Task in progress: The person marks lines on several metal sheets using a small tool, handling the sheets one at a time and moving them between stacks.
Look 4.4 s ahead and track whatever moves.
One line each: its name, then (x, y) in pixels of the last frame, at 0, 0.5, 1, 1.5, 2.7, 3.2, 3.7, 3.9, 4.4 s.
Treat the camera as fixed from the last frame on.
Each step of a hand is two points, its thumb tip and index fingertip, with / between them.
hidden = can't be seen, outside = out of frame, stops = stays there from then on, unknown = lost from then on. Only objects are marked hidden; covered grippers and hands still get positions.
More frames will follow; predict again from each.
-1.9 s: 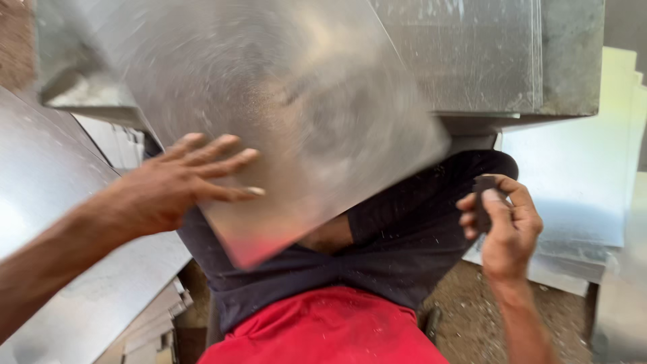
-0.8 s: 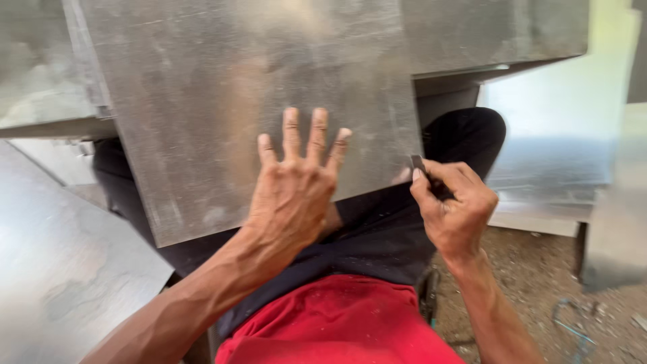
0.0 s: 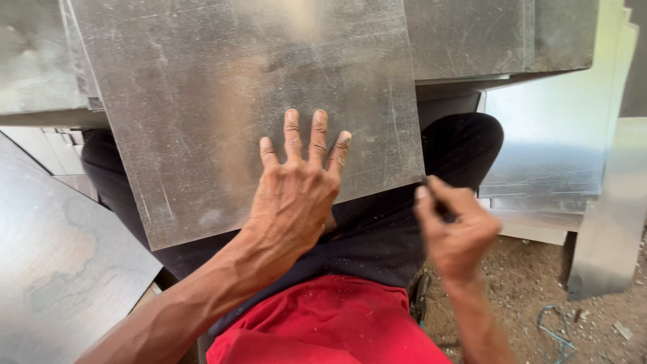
small dark marking tool: (437, 200) (387, 134) (356, 181) (327, 224) (107, 355) (113, 360) (129, 310) (77, 304) (58, 343)
dented metal sheet: (258, 86) (213, 71) (216, 59) (162, 100) outside outside outside outside outside
left hand: (312, 198)/(340, 136) (236, 198)/(286, 147) (242, 200)/(280, 148) (147, 261)/(154, 269) outside (41, 351)/(48, 351) outside outside outside
right hand: (413, 183)/(418, 183) (392, 152)/(393, 141) (363, 239)/(359, 236) (298, 232)/(314, 230) outside/(111, 358) outside/(102, 358) (106, 323)/(104, 309) (74, 314)/(99, 297) outside/(77, 351)

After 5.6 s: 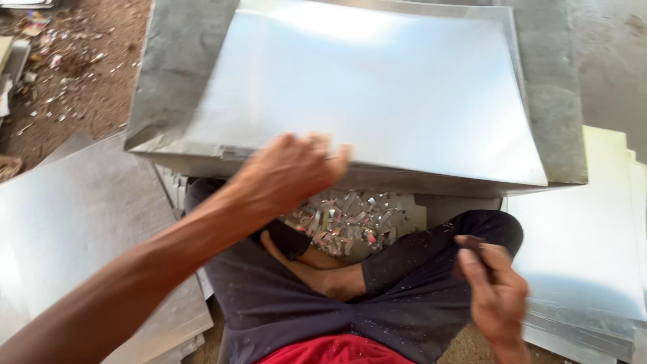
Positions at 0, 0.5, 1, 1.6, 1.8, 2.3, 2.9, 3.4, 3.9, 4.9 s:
small dark marking tool: (471, 255) (412, 321) (447, 314) (455, 194) (446, 188) (469, 250) (501, 266) (397, 243) (435, 175) (423, 162)
shiny scratched metal sheet: (369, 89) (317, 108) (387, 52) (315, 137) (317, 134) (304, 127) (315, 129) (311, 133) (294, 122) (334, 130)
left hand: (305, 159)/(335, 144) (296, 152)/(302, 147) (325, 22)/(345, 9) (339, 246)/(391, 205) (344, 241)/(396, 204) (362, 231)/(411, 183) (366, 222)/(414, 188) (362, 223)/(407, 186) (341, 210)/(381, 182) (314, 228)/(358, 196)
right hand: (467, 257)/(461, 245) (399, 309)/(397, 298) (440, 312)/(439, 302) (457, 200)/(455, 190) (465, 203)/(453, 197) (464, 243)/(467, 238) (507, 264)/(499, 254) (411, 244)/(415, 245) (442, 180)/(441, 176) (439, 168)/(432, 165)

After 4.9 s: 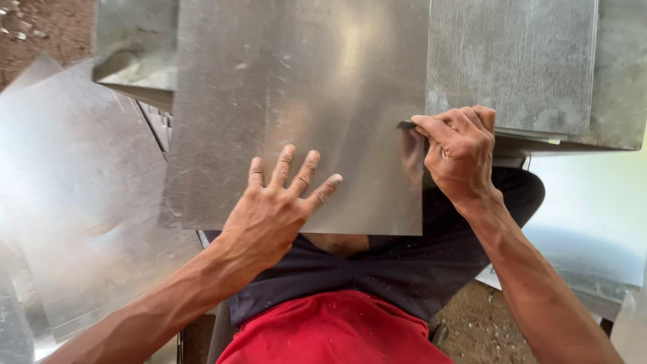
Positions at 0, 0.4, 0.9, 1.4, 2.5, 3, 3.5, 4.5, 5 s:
small dark marking tool: (408, 125) (427, 226) (426, 203) (472, 210) hidden (473, 225) (423, 164) (376, 210) (445, 227)
shiny scratched metal sheet: (298, 86) (289, 97) (290, 101) (288, 104) (270, 82) (234, 66) (216, 105) (254, 90) (253, 94)
left hand: (282, 212)/(332, 173) (293, 208)/(340, 163) (302, 214)/(351, 164) (302, 209)/(347, 163) (257, 195)/(313, 164) (229, 190)/(249, 135) (266, 220)/(325, 186) (306, 207)/(365, 168) (302, 205)/(363, 169)
right hand: (427, 132)/(418, 129) (417, 227)/(420, 228) (424, 204)/(428, 194) (477, 202)/(471, 195) (397, 227)/(384, 214) (480, 217)/(467, 205) (428, 174)/(431, 162) (383, 207)/(383, 203) (437, 232)/(442, 218)

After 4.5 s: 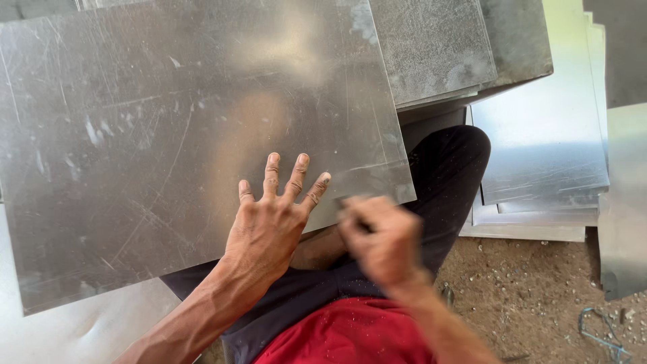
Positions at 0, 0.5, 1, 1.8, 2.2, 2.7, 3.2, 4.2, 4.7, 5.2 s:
small dark marking tool: (349, 210) (424, 205) (409, 179) (357, 140) (430, 195) (343, 130) (362, 150) (398, 188) (371, 171) (355, 195)
shiny scratched metal sheet: (197, 126) (197, 131) (170, 114) (179, 112) (182, 122) (198, 100) (228, 108) (227, 119) (188, 121) (192, 113)
left hand: (284, 224)/(330, 170) (280, 224)/(329, 172) (227, 212)/(286, 177) (266, 224)/(299, 168) (213, 244)/(272, 215) (242, 232)/(273, 176) (270, 226)/(302, 162) (274, 215)/(307, 156) (212, 236)/(255, 182) (212, 233)/(248, 177)
right hand: (354, 206)/(354, 201) (417, 211)/(419, 196) (411, 184)/(413, 170) (374, 153)/(361, 147) (441, 198)/(432, 189) (356, 141)/(356, 130) (361, 261)/(364, 273) (392, 191)/(394, 178) (378, 178)/(378, 166) (337, 247)/(323, 245)

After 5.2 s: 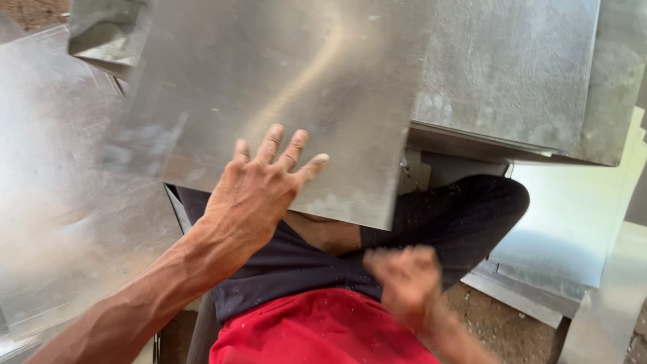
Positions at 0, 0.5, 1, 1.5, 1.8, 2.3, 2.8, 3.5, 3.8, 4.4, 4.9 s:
small dark marking tool: (410, 207) (386, 222) (100, 273) (266, 251) (371, 254) (503, 223) (446, 140) (370, 199) (496, 240) (465, 236) (453, 140)
shiny scratched metal sheet: (278, 71) (228, 103) outside (155, 160) stops
dull mottled metal sheet: (500, 66) (500, 66) (500, 66) (500, 66) (377, 31) (302, 57) (283, 50) (267, 70) (278, 66) (267, 49) (272, 40)
left hand: (264, 190)/(320, 151) (227, 202)/(233, 207) outside (128, 168)/(120, 135) (204, 41)/outside (261, 198)/(250, 116) (318, 185)/(375, 145) (343, 185)/(396, 138) (340, 178)/(392, 139) (313, 168)/(367, 143) (335, 170)/(387, 132)
right hand: (380, 249)/(368, 242) (355, 221)/(363, 221) (61, 295)/(98, 293) (245, 254)/(251, 244) (360, 252)/(348, 243) (497, 229)/(505, 216) (455, 163)/(449, 159) (392, 187)/(398, 177) (509, 238)/(501, 224) (446, 228)/(452, 223) (459, 147)/(450, 143)

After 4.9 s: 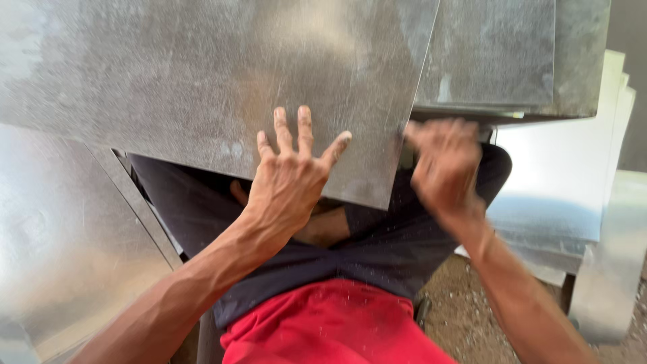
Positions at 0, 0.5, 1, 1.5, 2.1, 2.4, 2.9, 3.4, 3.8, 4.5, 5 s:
small dark marking tool: (404, 135) (452, 198) (362, 147) (413, 183) (440, 200) (422, 169) (392, 113) (388, 223) (422, 150) (406, 232) hidden
dull mottled metal sheet: (217, 61) (271, 90) (253, 80) (273, 87) (282, 84) (284, 84) (256, 69) (239, 74) (188, 59) (212, 87) (213, 90)
left hand: (296, 178)/(340, 135) (215, 218)/(263, 170) (259, 191)/(303, 156) (312, 193)/(347, 145) (318, 191)/(353, 149) (317, 197)/(354, 149) (277, 178)/(315, 141) (209, 193)/(261, 168) (277, 144)/(322, 93) (298, 194)/(337, 144) (293, 192)/(337, 140)
right hand: (411, 142)/(402, 139) (466, 194)/(449, 181) (377, 159)/(368, 155) (404, 180)/(407, 173) (459, 214)/(449, 201) (366, 203)/(373, 187) (398, 129)/(396, 120) (401, 228)/(399, 221) (413, 154)/(415, 141) (394, 227)/(391, 225) (418, 163)/(420, 159)

